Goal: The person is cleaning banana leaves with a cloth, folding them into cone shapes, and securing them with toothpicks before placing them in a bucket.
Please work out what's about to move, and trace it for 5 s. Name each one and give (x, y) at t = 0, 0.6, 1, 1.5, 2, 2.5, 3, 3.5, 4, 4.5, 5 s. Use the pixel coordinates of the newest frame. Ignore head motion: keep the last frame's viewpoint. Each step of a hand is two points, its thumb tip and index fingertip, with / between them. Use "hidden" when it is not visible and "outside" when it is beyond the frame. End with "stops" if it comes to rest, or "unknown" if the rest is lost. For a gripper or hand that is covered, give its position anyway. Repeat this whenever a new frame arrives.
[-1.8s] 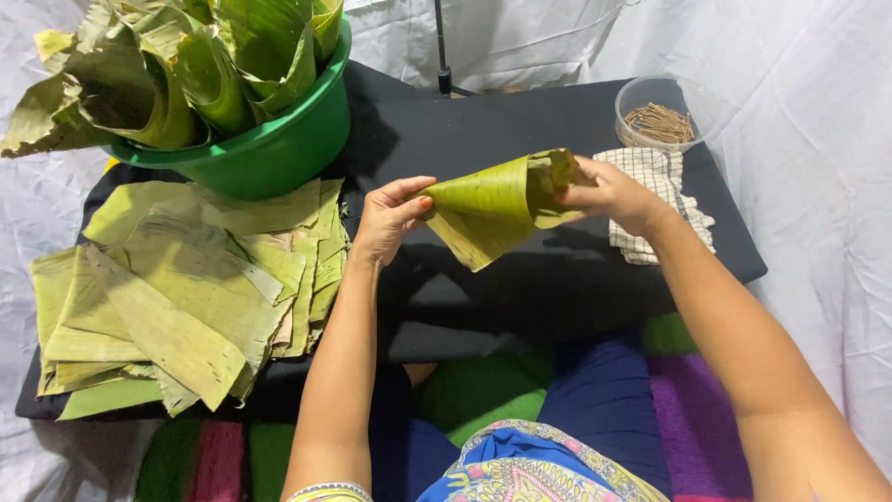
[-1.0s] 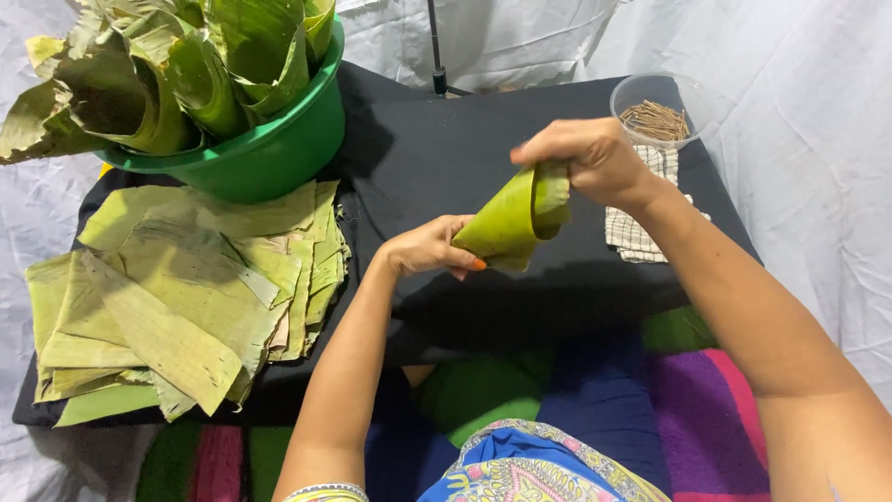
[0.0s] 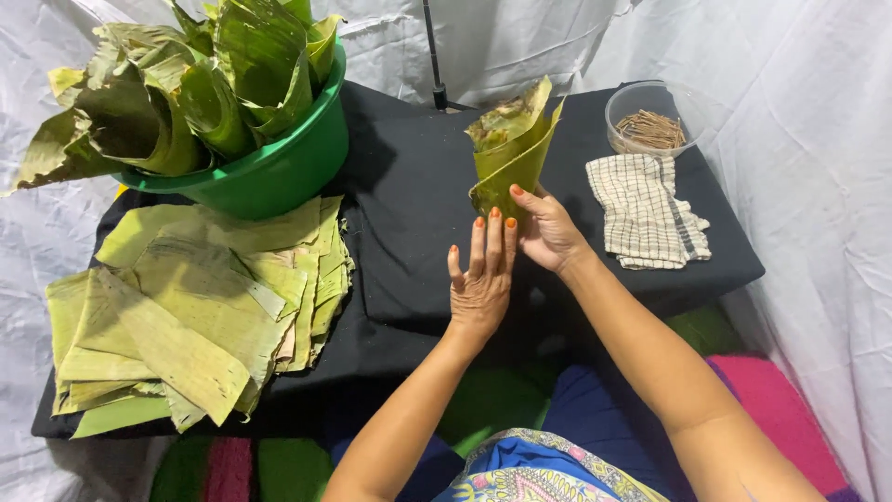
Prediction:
rolled banana leaf cone: (511, 156) (511, 187) (507, 183) (502, 196) (502, 187) (532, 165) (561, 137) stops
left hand: (495, 252)/(514, 220) (515, 223)/(493, 192) (512, 185)/(509, 180) (518, 218)/(506, 208) (500, 201)/(477, 161) (535, 183)/(500, 141) (560, 140)/(565, 132) stops
right hand: (514, 186)/(509, 173) (529, 210)/(513, 184) (507, 245)/(514, 192) (521, 265)/(515, 215) (541, 224)/(532, 182) (607, 175)/(610, 161) (636, 133)/(631, 120) (622, 163)/(623, 155) (662, 133)/(651, 135) (637, 131)/(635, 133) (633, 130)/(630, 133)

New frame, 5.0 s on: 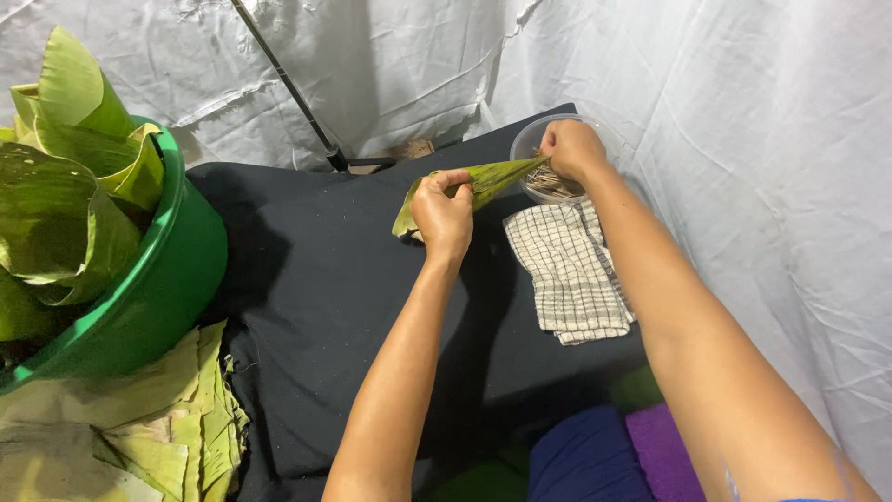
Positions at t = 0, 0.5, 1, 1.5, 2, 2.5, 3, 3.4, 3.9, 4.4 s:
rolled banana leaf cone: (471, 183) (468, 183) (446, 185) (465, 200) (463, 201) (443, 206) (395, 235) (312, 291) (307, 333) (274, 358)
left hand: (468, 191)/(469, 180) (471, 194)/(469, 177) (474, 202)/(480, 184) (461, 200)/(459, 174) (461, 209)/(451, 177) (450, 222)/(461, 191) (391, 282)/(411, 280) (375, 351)/(297, 347) (287, 371)/(269, 309) (286, 408)/(279, 366)
right hand: (550, 154)/(548, 157) (533, 162)/(517, 156) (494, 196)/(489, 192) (492, 201)/(490, 187) (492, 204)/(501, 193) (486, 233)/(479, 170) (456, 311)/(438, 258) (412, 330)/(401, 318) (338, 358)/(355, 286) (244, 337)/(248, 283)

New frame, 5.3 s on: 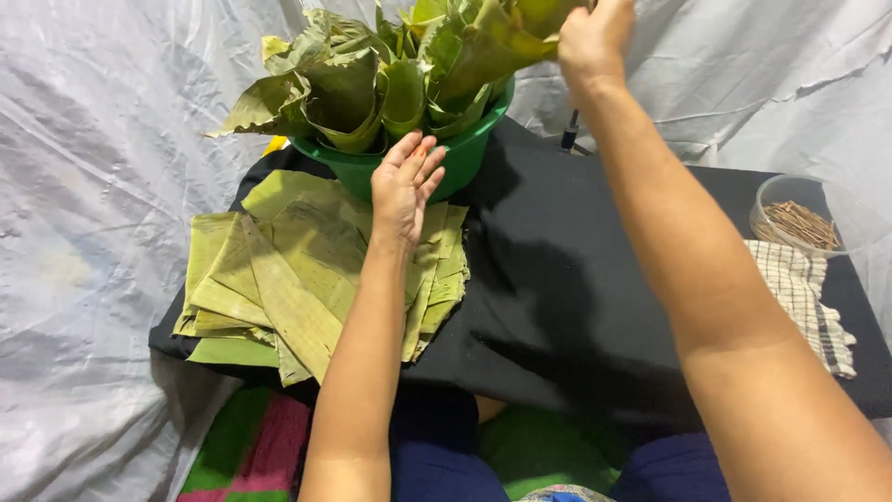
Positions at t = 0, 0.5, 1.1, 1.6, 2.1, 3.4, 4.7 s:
rolled banana leaf cone: (505, 42) (512, 54) (462, 72) stops
split banana leaf sheet: (328, 258) (328, 258) (328, 258) (336, 256) (371, 238) (365, 238) (589, 255)
narrow banana leaf strip: (290, 300) (290, 300) (290, 300) (312, 296) (310, 265) (476, 447) (476, 447)
left hand: (419, 151)/(418, 136) (433, 116)/(428, 96) (382, 166)/(389, 148) (345, 274)/(295, 259) (314, 263)/(289, 234) (325, 257)/(280, 236) (510, 267)/(502, 273)
right hand: (583, 17)/outside (571, 45)/(578, 17) (491, 115)/(496, 72) (400, 269)/(405, 254) (427, 235)/(431, 215) (435, 225)/(427, 211) (668, 224)/(672, 230)

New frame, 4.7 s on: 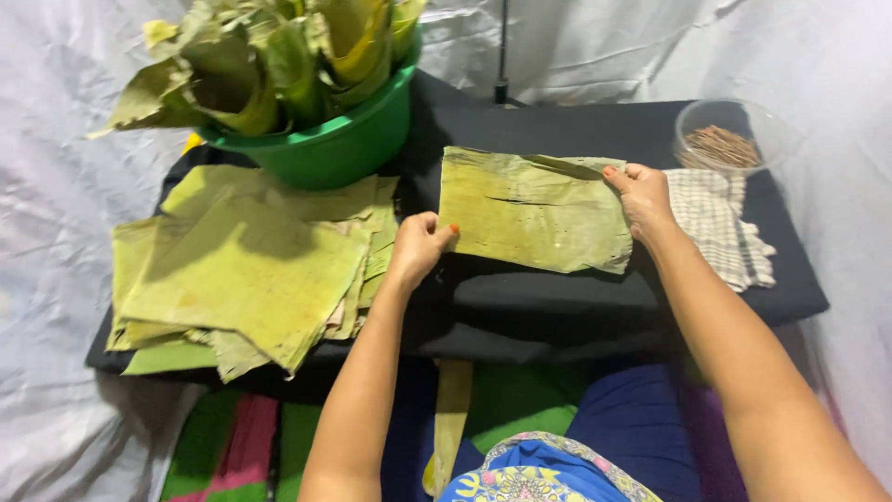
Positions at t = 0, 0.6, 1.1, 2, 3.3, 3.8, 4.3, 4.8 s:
split banana leaf sheet: (532, 211) (579, 217) (557, 219) (569, 213) (571, 215) (570, 214) (571, 213) (664, 222)
white checkered cloth: (718, 226) (706, 225) (612, 152) (598, 205) (501, 198) (491, 207) (498, 209) (581, 226)
left hand: (456, 234)/(449, 242) (491, 243)/(510, 201) (510, 238)/(517, 212) (511, 236)/(511, 209) (516, 209)/(524, 188) (509, 215)/(509, 198) (522, 219)/(522, 202) (535, 221)/(531, 188)
right hand: (609, 169)/(613, 174) (691, 216)/(699, 192) (593, 180)/(587, 172) (578, 214)/(554, 187) (598, 212)/(586, 185) (598, 209)/(586, 185) (597, 208)/(587, 185) (581, 203)/(583, 168)

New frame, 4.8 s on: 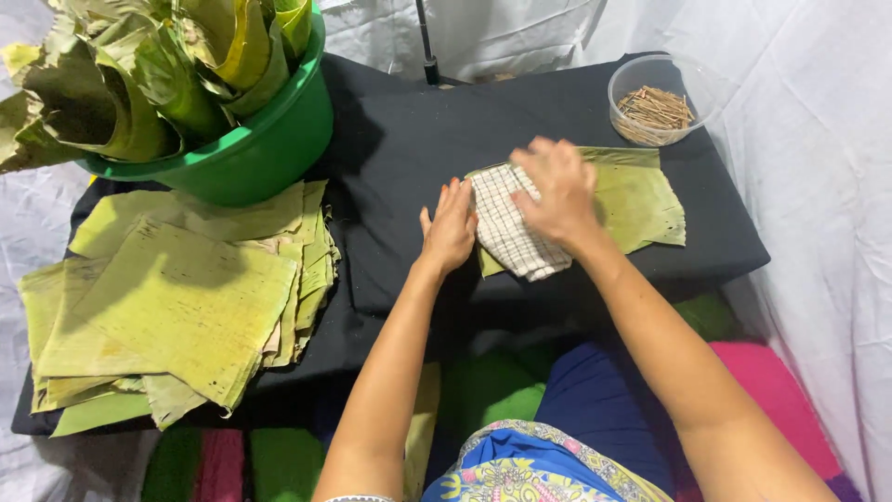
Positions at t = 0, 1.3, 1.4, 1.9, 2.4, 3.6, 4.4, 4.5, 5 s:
split banana leaf sheet: (599, 205) (537, 199) (527, 218) (496, 251) (499, 251) (494, 244) (508, 241) stops
white checkered cloth: (516, 220) (704, 112) (684, 119) (518, 214) (567, 202) (564, 196) (424, 258) (431, 261) (424, 254)
left hand: (475, 217)/(467, 182) (450, 229)/(460, 229) (443, 244)/(453, 250) (411, 230)/(415, 208) (470, 239)/(450, 212) (461, 237)/(444, 206) (454, 235)/(455, 203) (487, 231)/(492, 197) (449, 226)/(449, 216)
right hand: (516, 194)/(514, 157) (753, 98)/(757, 47) (732, 107)/(733, 56) (540, 210)/(519, 191) (517, 226)/(512, 193) (542, 204)/(526, 183) (523, 219)/(516, 193) (521, 219)/(515, 193) (526, 212)/(530, 187)

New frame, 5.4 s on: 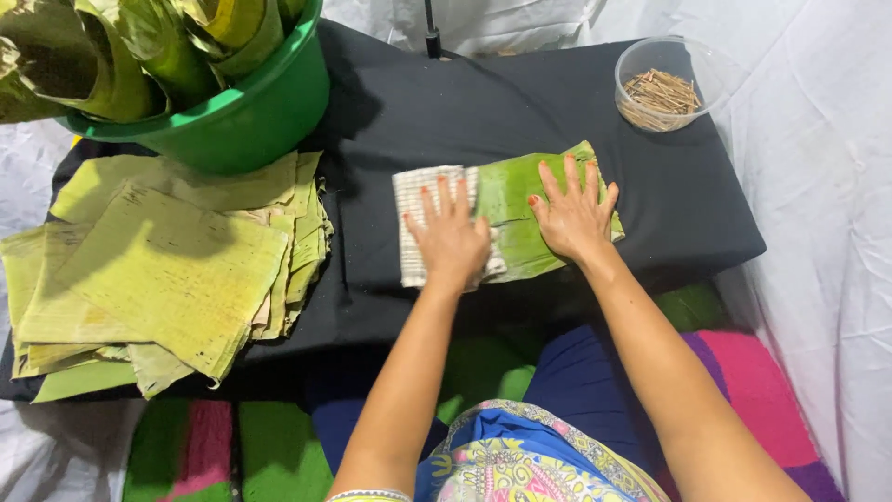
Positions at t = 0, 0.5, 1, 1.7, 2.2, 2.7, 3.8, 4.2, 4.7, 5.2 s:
split banana leaf sheet: (516, 219) (516, 218) (566, 217) (560, 212) (548, 217) (544, 210) (512, 199) (513, 196) (516, 201) (508, 199)
white checkered cloth: (442, 226) (443, 218) (493, 233) (550, 218) (644, 196) (712, 199) stops
left hand: (481, 220)/(461, 186) (477, 225)/(483, 190) (477, 175)/(456, 141) (480, 236)/(465, 199) (473, 230)/(458, 199) (441, 155)/(466, 151) (438, 203)/(448, 195) (477, 205)/(470, 174) (512, 193)/(504, 148) (492, 154)/(490, 141)
right hand: (536, 195)/(546, 169) (537, 198)/(546, 168) (572, 144)/(570, 121) (543, 192)/(521, 168) (669, 169)/(633, 156) (601, 153)/(585, 127) (586, 179)/(566, 177) (583, 113)/(575, 130) (558, 166)/(546, 149) (513, 205)/(509, 196)

